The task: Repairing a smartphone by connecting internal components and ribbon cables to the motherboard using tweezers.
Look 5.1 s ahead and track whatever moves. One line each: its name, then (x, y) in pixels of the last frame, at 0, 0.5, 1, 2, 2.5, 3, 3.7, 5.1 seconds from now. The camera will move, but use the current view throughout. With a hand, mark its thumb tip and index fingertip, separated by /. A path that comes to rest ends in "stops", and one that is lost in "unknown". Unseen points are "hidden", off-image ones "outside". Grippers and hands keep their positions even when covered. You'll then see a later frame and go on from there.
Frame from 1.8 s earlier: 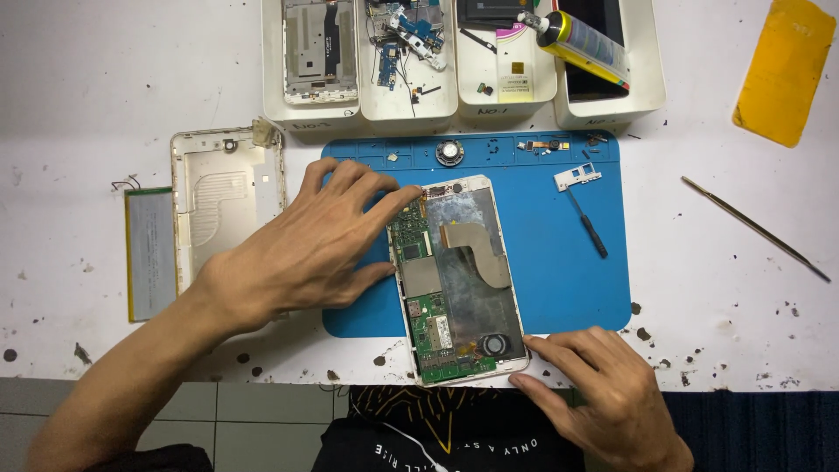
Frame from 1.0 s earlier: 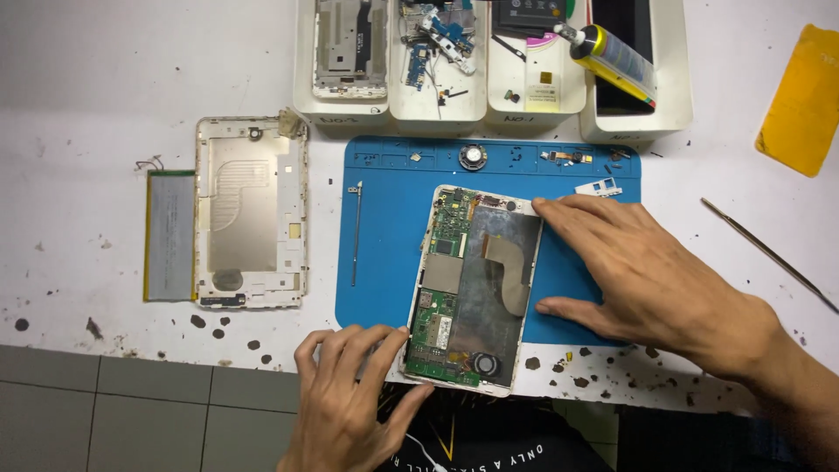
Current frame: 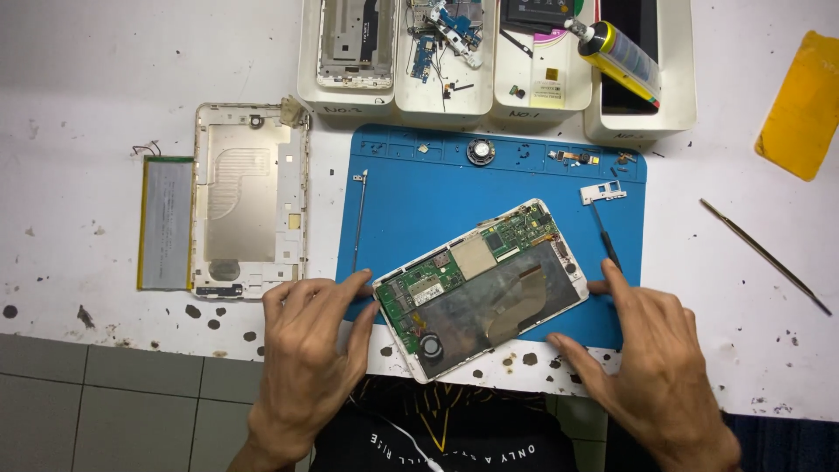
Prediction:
left hand: (377, 310)/(368, 272) (377, 295)/(371, 245) (371, 301)/(363, 245) (430, 269)/(425, 245) (429, 265)/(426, 243) (388, 268)/(395, 238) (392, 269)/(397, 229) (411, 265)/(409, 243)
right hand: (554, 355)/(606, 261) (551, 348)/(615, 296) (575, 355)/(620, 293) (613, 265)/(616, 248) (587, 296)/(596, 260) (527, 270)/(519, 239) (525, 267)/(528, 235) (532, 263)/(535, 229)

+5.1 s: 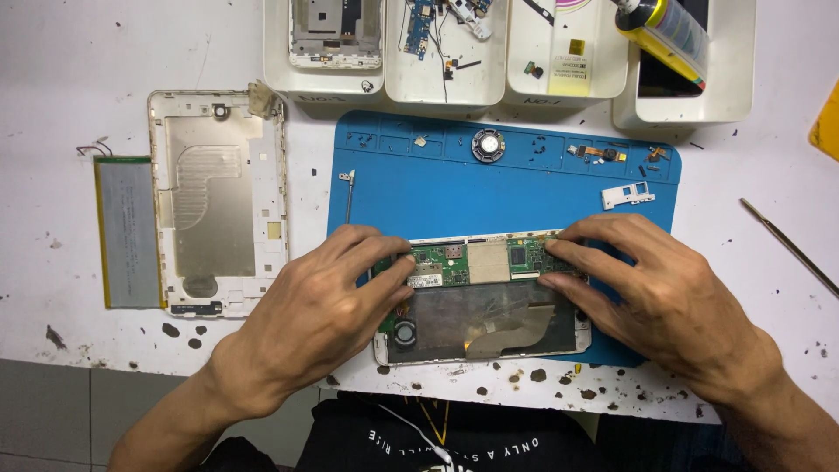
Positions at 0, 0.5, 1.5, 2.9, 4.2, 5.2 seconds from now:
left hand: (409, 288)/(407, 264) (411, 286)/(406, 266) (416, 290)/(418, 263) (405, 277)/(415, 248) stops
right hand: (547, 283)/(552, 247) (548, 282)/(555, 245) (626, 318)/(621, 258) (583, 339)/(569, 288) (580, 320)/(576, 268) (560, 262)/(564, 217)

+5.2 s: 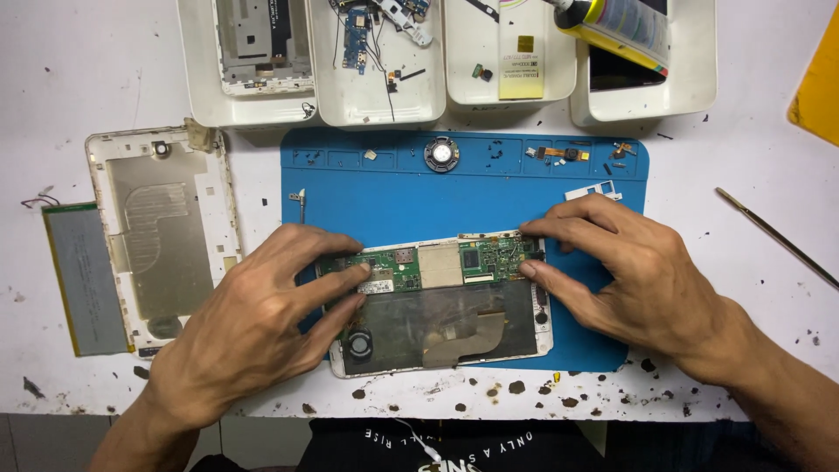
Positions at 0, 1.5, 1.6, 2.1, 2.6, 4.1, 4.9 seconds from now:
left hand: (365, 300)/(366, 272) (368, 295)/(394, 257) (368, 300)/(395, 258) (360, 303)/(399, 264) (360, 307)/(397, 259) (354, 300)/(350, 280) (424, 292)/(450, 265)
right hand: (526, 271)/(526, 224) (511, 282)/(511, 222) (503, 291)/(491, 247) (496, 287)/(490, 255) (494, 285)/(488, 256) (492, 280)/(485, 256) (562, 275)/(543, 253)

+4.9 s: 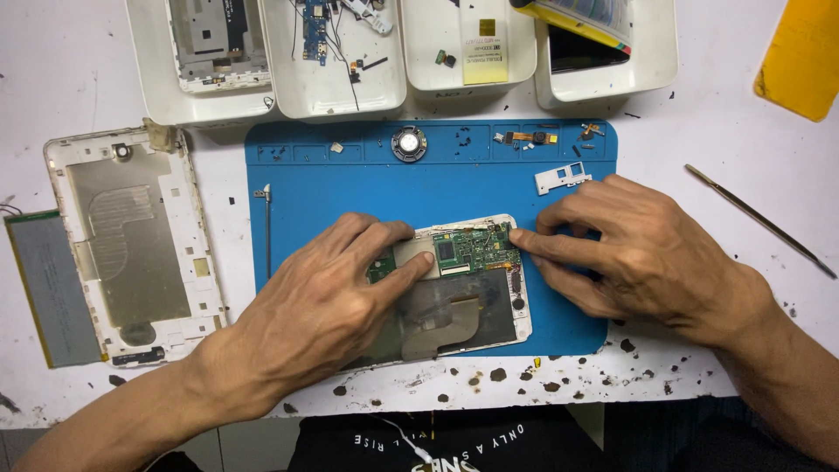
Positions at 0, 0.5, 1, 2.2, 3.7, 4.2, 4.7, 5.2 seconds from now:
opened white tablet with green motherboard: (417, 292) (418, 291) (419, 291) (420, 292) (417, 296) (424, 298) (428, 306) (420, 309)
left hand: (397, 284)/(422, 255) (402, 288)/(424, 251) (409, 285)/(427, 252) (409, 288)/(426, 251) (406, 287)/(406, 238) (385, 307)/(372, 252) (381, 336)/(372, 279) (308, 344)/(297, 320)
right hand: (535, 259)/(514, 238) (523, 265)/(513, 240) (540, 280)/(533, 252) (554, 309)/(517, 284) (518, 360)/(518, 292) (525, 310)/(504, 253) (523, 289)/(503, 238) (520, 302)/(504, 223)

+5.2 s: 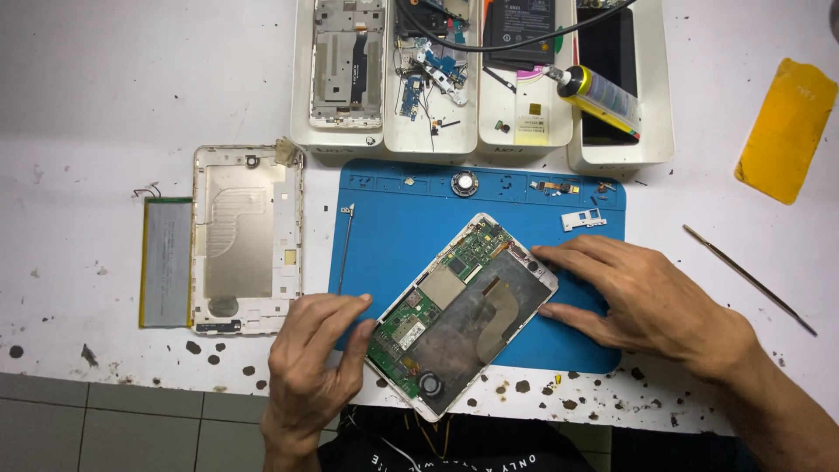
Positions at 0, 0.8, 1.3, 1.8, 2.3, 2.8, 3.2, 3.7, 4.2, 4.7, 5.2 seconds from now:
opened white tablet with green motherboard: (458, 316) (469, 315) (481, 317) stops
small black-handled screwdriver: hidden hidden hidden hidden (608, 271) (590, 210) (593, 212) (593, 209) (550, 216) (506, 197) (494, 195)
left hand: (372, 322)/(367, 300) (433, 346)/(411, 300) (448, 368)/(432, 333) (422, 360)/(427, 343) (358, 241)/(360, 219) (386, 224)/(360, 227) (373, 230)/(339, 238) (363, 212)/(347, 210) (398, 221)/(424, 208) (410, 215)/(449, 207) (411, 201)/(443, 201)
right hand: (545, 315)/(536, 248) (542, 289)/(541, 232) (548, 269)/(538, 224) (559, 260)/(549, 212) (609, 295)/(619, 280) (601, 229)/(591, 214) (602, 237)/(601, 216) (599, 222)/(600, 209) (565, 221)/(561, 211) (516, 198)/(518, 196) (504, 197)/(505, 198)

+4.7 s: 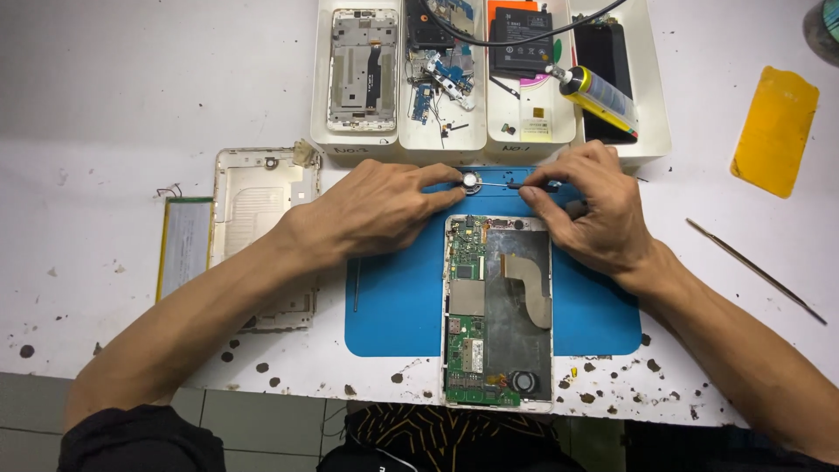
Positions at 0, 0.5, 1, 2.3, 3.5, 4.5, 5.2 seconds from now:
small black-handled screwdriver: (515, 186) (504, 184) (503, 186) (496, 189) (500, 188) (506, 189) (512, 185)
left hand: (425, 203)/(462, 196) (426, 190)/(456, 191) (423, 206)/(463, 182) (422, 207)/(464, 181) (421, 206)/(461, 182) (425, 186)/(462, 186) (426, 188)/(462, 185)
right hand: (526, 184)/(527, 182) (515, 184)/(515, 184) (512, 197)/(514, 184) (508, 203)/(517, 197) (509, 201)/(516, 196) (520, 193)/(524, 192) (527, 185)/(529, 188)

